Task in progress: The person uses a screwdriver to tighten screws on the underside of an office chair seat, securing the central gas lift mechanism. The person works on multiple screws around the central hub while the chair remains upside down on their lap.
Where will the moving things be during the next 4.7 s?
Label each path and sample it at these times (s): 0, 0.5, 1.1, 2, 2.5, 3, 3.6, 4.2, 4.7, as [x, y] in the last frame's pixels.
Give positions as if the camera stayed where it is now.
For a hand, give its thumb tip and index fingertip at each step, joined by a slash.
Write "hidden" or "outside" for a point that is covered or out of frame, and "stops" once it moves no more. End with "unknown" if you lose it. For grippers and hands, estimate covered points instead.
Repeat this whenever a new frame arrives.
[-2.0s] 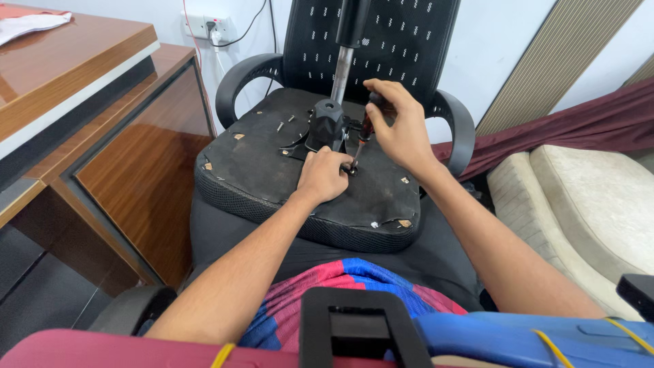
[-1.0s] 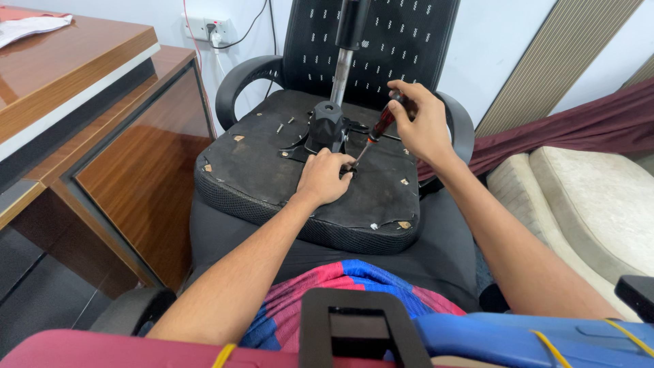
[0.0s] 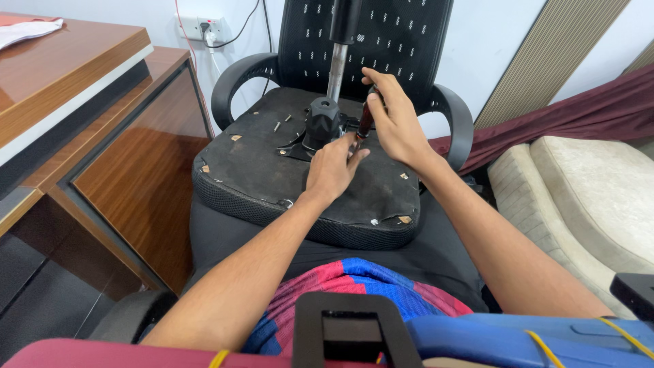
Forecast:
red and black handled screwdriver: [365, 121] [366, 110] [366, 111] [367, 111] [369, 109] [364, 112] [364, 110] [366, 112] [392, 118]
left hand: [368, 153]/[356, 145] [380, 112]/[362, 80] [376, 101]/[368, 84] [381, 100]/[366, 72] [381, 99]/[371, 75] [377, 101]/[372, 85] [377, 104]/[363, 82] [370, 103]/[374, 84] [346, 160]/[344, 154]
right hand: [372, 96]/[365, 70] [376, 95]/[366, 70] [373, 96]/[367, 68] [375, 93]/[370, 68] [379, 93]/[372, 72] [373, 92]/[371, 71] [373, 93]/[368, 72] [367, 92]/[370, 71] [406, 85]/[412, 79]

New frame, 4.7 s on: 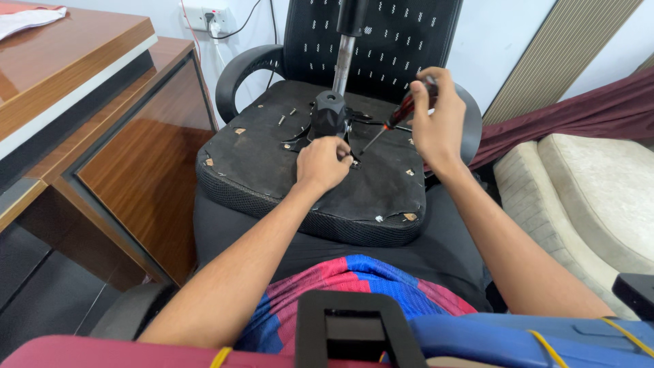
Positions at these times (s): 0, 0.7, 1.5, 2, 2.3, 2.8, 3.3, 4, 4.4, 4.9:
red and black handled screwdriver: [399, 116] [395, 161] [396, 145] [400, 120] [397, 126] [395, 127] [394, 125] [391, 125] [384, 119] [377, 115]
left hand: [351, 158]/[349, 151] [359, 164]/[349, 164] [356, 165]/[350, 164] [358, 167]/[349, 167] [357, 163]/[351, 163] stops
right hand: [414, 81]/[420, 76] [411, 151]/[417, 156] [413, 138]/[425, 130] [414, 102]/[424, 90] [411, 107]/[422, 96] [406, 106]/[416, 98] [407, 104]/[417, 94] [401, 106]/[412, 96] [396, 99]/[402, 75] [387, 84]/[384, 67]

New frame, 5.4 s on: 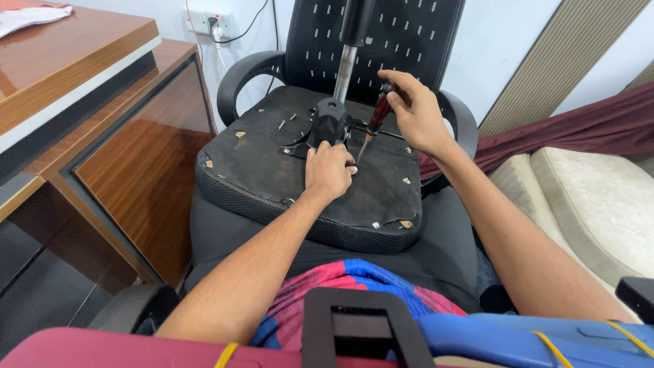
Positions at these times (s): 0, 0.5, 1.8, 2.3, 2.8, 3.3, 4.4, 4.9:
left hand: [355, 169]/[351, 168] [378, 147]/[362, 130] [374, 115]/[380, 106] [387, 104]/[377, 97] [381, 109]/[385, 99] [379, 117]/[380, 106] [374, 117]/[381, 104] [379, 122]/[375, 106]
right hand: [391, 96]/[383, 74] [379, 96]/[376, 76] [376, 95]/[373, 81] [384, 94]/[378, 77] [380, 94]/[381, 83] [384, 96]/[379, 78] [371, 94]/[376, 82] [384, 94]/[378, 78]

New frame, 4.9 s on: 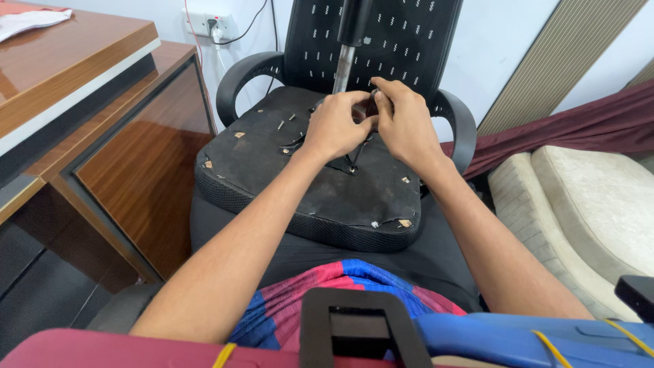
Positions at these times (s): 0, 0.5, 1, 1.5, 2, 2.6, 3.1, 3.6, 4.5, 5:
red and black handled screwdriver: [369, 120] [371, 115] [377, 115] [375, 118] [380, 128] [378, 162] [360, 165] [371, 172] [388, 186] [389, 185]
left hand: [377, 121]/[373, 105] [386, 102]/[375, 107] [379, 116]/[382, 110] [378, 123]/[384, 112] [345, 169]/[349, 159] [336, 170]/[344, 169] [334, 175]/[344, 143] [335, 175]/[343, 141] [355, 173]/[345, 166] [357, 170]/[349, 170]
right hand: [381, 94]/[376, 78] [381, 91]/[379, 81] [381, 89]/[383, 98] [378, 101]/[387, 86] [380, 113]/[402, 93] [366, 164]/[368, 156] [358, 169]/[357, 159] [354, 170]/[355, 163] [376, 156]/[374, 178] [377, 154]/[372, 174]

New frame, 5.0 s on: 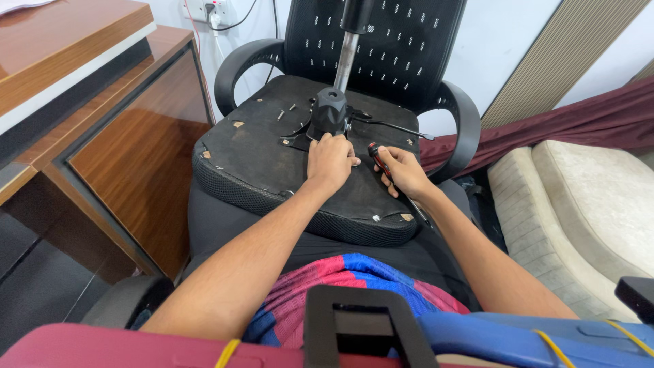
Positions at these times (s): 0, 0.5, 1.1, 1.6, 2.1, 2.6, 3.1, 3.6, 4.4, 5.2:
red and black handled screwdriver: [391, 178] [393, 179] [400, 170] [403, 160] [402, 161] [403, 161] [405, 160] [405, 176] [399, 187] [397, 186]
right hand: [380, 147]/[374, 166] [381, 148]/[374, 162] [417, 147]/[407, 150] [421, 145]/[440, 144] [422, 149]/[435, 148] [425, 149]/[432, 150] [441, 153]/[429, 154] [412, 145]/[407, 153] [367, 172]/[358, 165] [367, 173]/[358, 163]

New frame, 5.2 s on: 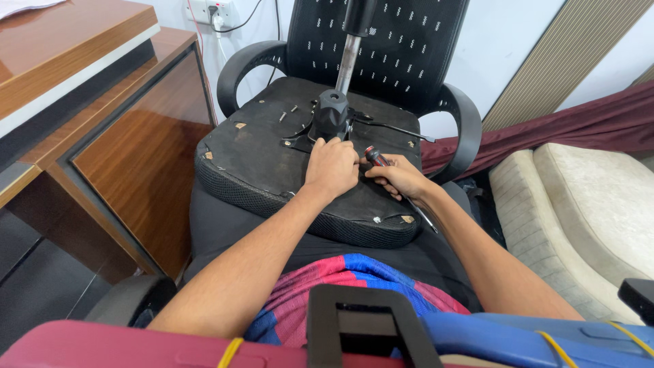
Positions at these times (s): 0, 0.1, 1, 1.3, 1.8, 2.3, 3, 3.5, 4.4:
red and black handled screwdriver: [399, 187] [399, 187] [400, 174] [407, 165] [391, 168] [389, 181] [389, 187] [393, 184] [391, 178]
left hand: [354, 166]/[355, 168] [354, 165]/[351, 169] [362, 172]/[362, 168] [382, 193]/[377, 185] [319, 148]/[319, 148] [295, 141]/[291, 128] [304, 133]/[286, 120] [294, 136]/[288, 137] [331, 133]/[330, 137]
right hand: [369, 173]/[360, 164] [371, 170]/[362, 163] [417, 142]/[403, 152] [439, 140]/[409, 151] [409, 142]/[400, 157] [379, 148]/[383, 155] [372, 156]/[378, 163] [378, 151]/[383, 157] [386, 156]/[389, 158]

